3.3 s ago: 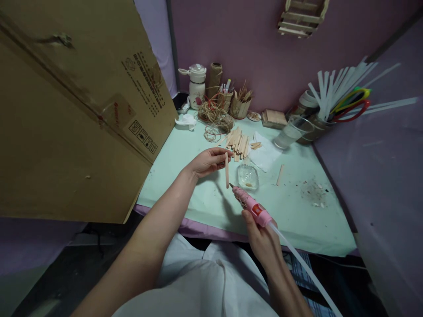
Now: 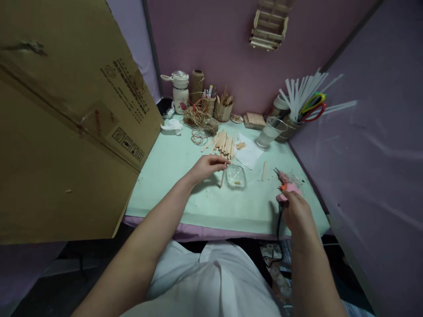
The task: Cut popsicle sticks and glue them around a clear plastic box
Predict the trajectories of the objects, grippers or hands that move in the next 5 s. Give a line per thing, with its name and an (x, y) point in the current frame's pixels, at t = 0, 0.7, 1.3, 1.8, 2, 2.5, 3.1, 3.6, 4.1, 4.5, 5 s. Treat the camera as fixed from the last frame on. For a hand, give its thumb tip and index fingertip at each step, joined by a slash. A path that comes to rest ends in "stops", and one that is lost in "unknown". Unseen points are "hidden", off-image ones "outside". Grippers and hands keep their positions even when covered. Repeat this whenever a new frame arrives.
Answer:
wooden popsicle stick: (222, 177) (228, 174) (234, 171) (238, 171) (238, 172) (239, 171) (238, 171) (239, 170) (239, 172) (238, 174) (238, 177)
left hand: (229, 166)/(230, 163) (237, 170)/(238, 165) (237, 169)/(237, 168) (238, 170)/(238, 168) (238, 169)/(237, 168) (239, 169)/(238, 167) (238, 168)/(238, 167) (238, 168)/(237, 167) (239, 169)/(239, 168) (238, 170)/(240, 166) (231, 191)/(232, 158)
right hand: (283, 189)/(285, 191) (246, 175)/(241, 173) (241, 173)/(236, 173) (242, 172)/(237, 173) (242, 172)/(237, 173) (242, 172)/(238, 173) (243, 172)/(238, 174) (241, 173)/(238, 174) (236, 172)/(237, 174) (237, 172)/(237, 175) (243, 174)/(247, 179)

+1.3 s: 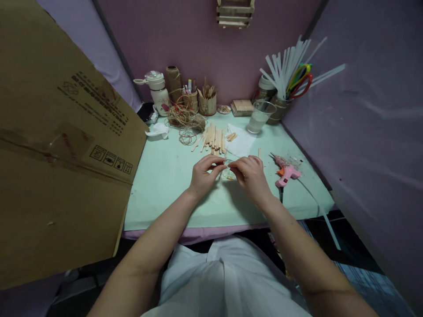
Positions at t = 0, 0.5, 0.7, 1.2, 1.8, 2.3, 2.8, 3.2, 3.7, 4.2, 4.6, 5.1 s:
wooden popsicle stick: (224, 167) (228, 166) (228, 167) (229, 166) (229, 166) (229, 165) (229, 168) (229, 170) (229, 172) (233, 170) (227, 179) (233, 174)
clear plastic box: (228, 173) (228, 173) (228, 173) (228, 173) (228, 173) (228, 173) (228, 173) (228, 173) (225, 172) (225, 166) (222, 168) (240, 170)
left hand: (227, 165)/(226, 163) (228, 165)/(228, 164) (227, 165)/(226, 164) (228, 164)/(227, 163) (228, 164)/(228, 162) (228, 163)/(227, 162) (229, 164)/(229, 163) (229, 165)/(230, 161) (227, 187)/(223, 152) (232, 187)/(221, 148) (224, 183)/(216, 147) (227, 171)/(228, 172)
right hand: (232, 167)/(228, 168) (233, 166)/(228, 168) (233, 166)/(228, 168) (232, 166)/(229, 168) (233, 166)/(229, 169) (232, 168)/(229, 170) (227, 168)/(228, 170) (228, 167)/(228, 170) (233, 169)/(238, 173) (234, 169)/(240, 170) (232, 175)/(232, 168) (236, 180)/(258, 158)

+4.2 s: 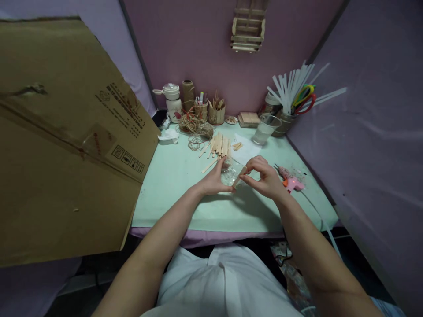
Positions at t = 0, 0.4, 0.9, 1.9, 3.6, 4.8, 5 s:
wooden popsicle stick: (239, 177) (232, 185) (238, 181) (235, 163) (235, 167) (219, 194) (220, 192)
clear plastic box: (231, 173) (228, 174) (245, 177) (234, 179) (232, 179) (236, 188) (236, 187)
left hand: (236, 193)/(227, 155) (229, 189)/(223, 154) (232, 177)/(233, 178) (237, 165)/(229, 165) (235, 157)/(229, 164) (229, 207)/(222, 199) (228, 203)/(220, 194)
right hand: (240, 175)/(246, 177) (237, 181)/(238, 175) (241, 186)/(263, 167) (244, 177)/(243, 166) unknown

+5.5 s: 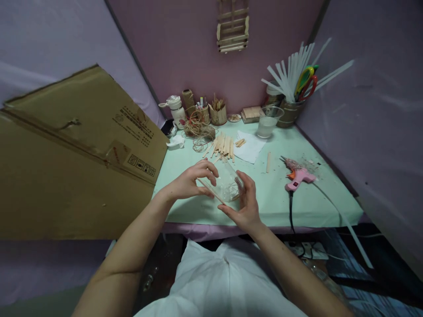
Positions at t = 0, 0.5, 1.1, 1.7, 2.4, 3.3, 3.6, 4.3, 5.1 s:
wooden popsicle stick: (211, 191) (216, 196) (219, 195) (227, 189) stops
left hand: (217, 198)/(213, 188) (221, 198)/(215, 193) (219, 190)/(216, 192) (225, 190)/(227, 182) (234, 198)/(213, 163) (233, 196)/(213, 162) stops
right hand: (219, 204)/(240, 173) (224, 205)/(243, 175) (223, 200)/(249, 176) (228, 190)/(230, 180) (227, 191)/(226, 179) (229, 189)/(230, 188) (228, 189)/(230, 188) (230, 188)/(232, 188) (231, 189)/(239, 166)

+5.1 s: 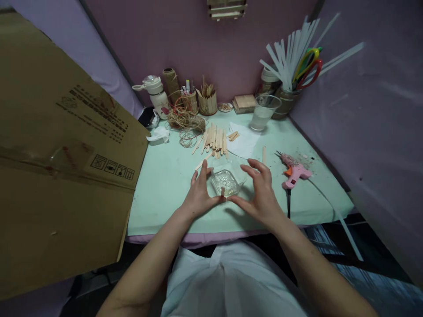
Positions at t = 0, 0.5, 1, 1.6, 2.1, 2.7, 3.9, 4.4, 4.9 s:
wooden popsicle stick: (223, 193) (216, 185) (214, 184) (213, 184) (212, 183) (212, 180) (211, 182) stops
left hand: (226, 198)/(203, 159) (216, 193)/(214, 162) (214, 190)/(217, 166) (209, 187)/(210, 185) (211, 191)/(212, 187) (205, 182)/(208, 170) (206, 187)/(214, 174) (207, 185)/(213, 172) (209, 184)/(214, 172)
right hand: (228, 194)/(238, 168) (231, 196)/(238, 170) (232, 194)/(240, 168) (228, 193)/(244, 154) (228, 193)/(242, 155) unknown

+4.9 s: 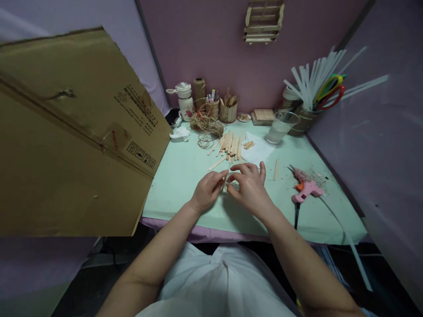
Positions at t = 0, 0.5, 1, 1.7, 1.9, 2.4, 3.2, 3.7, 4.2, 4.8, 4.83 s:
pink hot glue gun: (308, 188) (308, 188) (308, 188) (308, 188) (308, 187) (307, 183) (302, 180) (303, 186) (296, 190) (261, 202) (260, 203)
wooden popsicle stick: (217, 164) (217, 164) (217, 164) (217, 164) (217, 164) (217, 164) (217, 164) (216, 165) (200, 173) (198, 176) (198, 176)
left hand: (222, 182)/(230, 171) (222, 181)/(230, 171) (222, 181)/(228, 168) (223, 192)/(222, 171) (229, 197)/(223, 171) (224, 190)/(224, 175) (210, 168)/(211, 163) (210, 166)/(211, 169) (203, 175)/(202, 168) (197, 167)/(196, 163) (197, 167)/(197, 165)
right hand: (228, 182)/(227, 185) (230, 182)/(227, 185) (231, 184)/(227, 184) (301, 196)/(308, 197) (300, 192)/(305, 205) (295, 191)/(302, 197) (287, 189)/(289, 187) (284, 191)/(289, 194) (272, 194)/(276, 189) (255, 213)/(247, 210) (254, 213)/(246, 210)

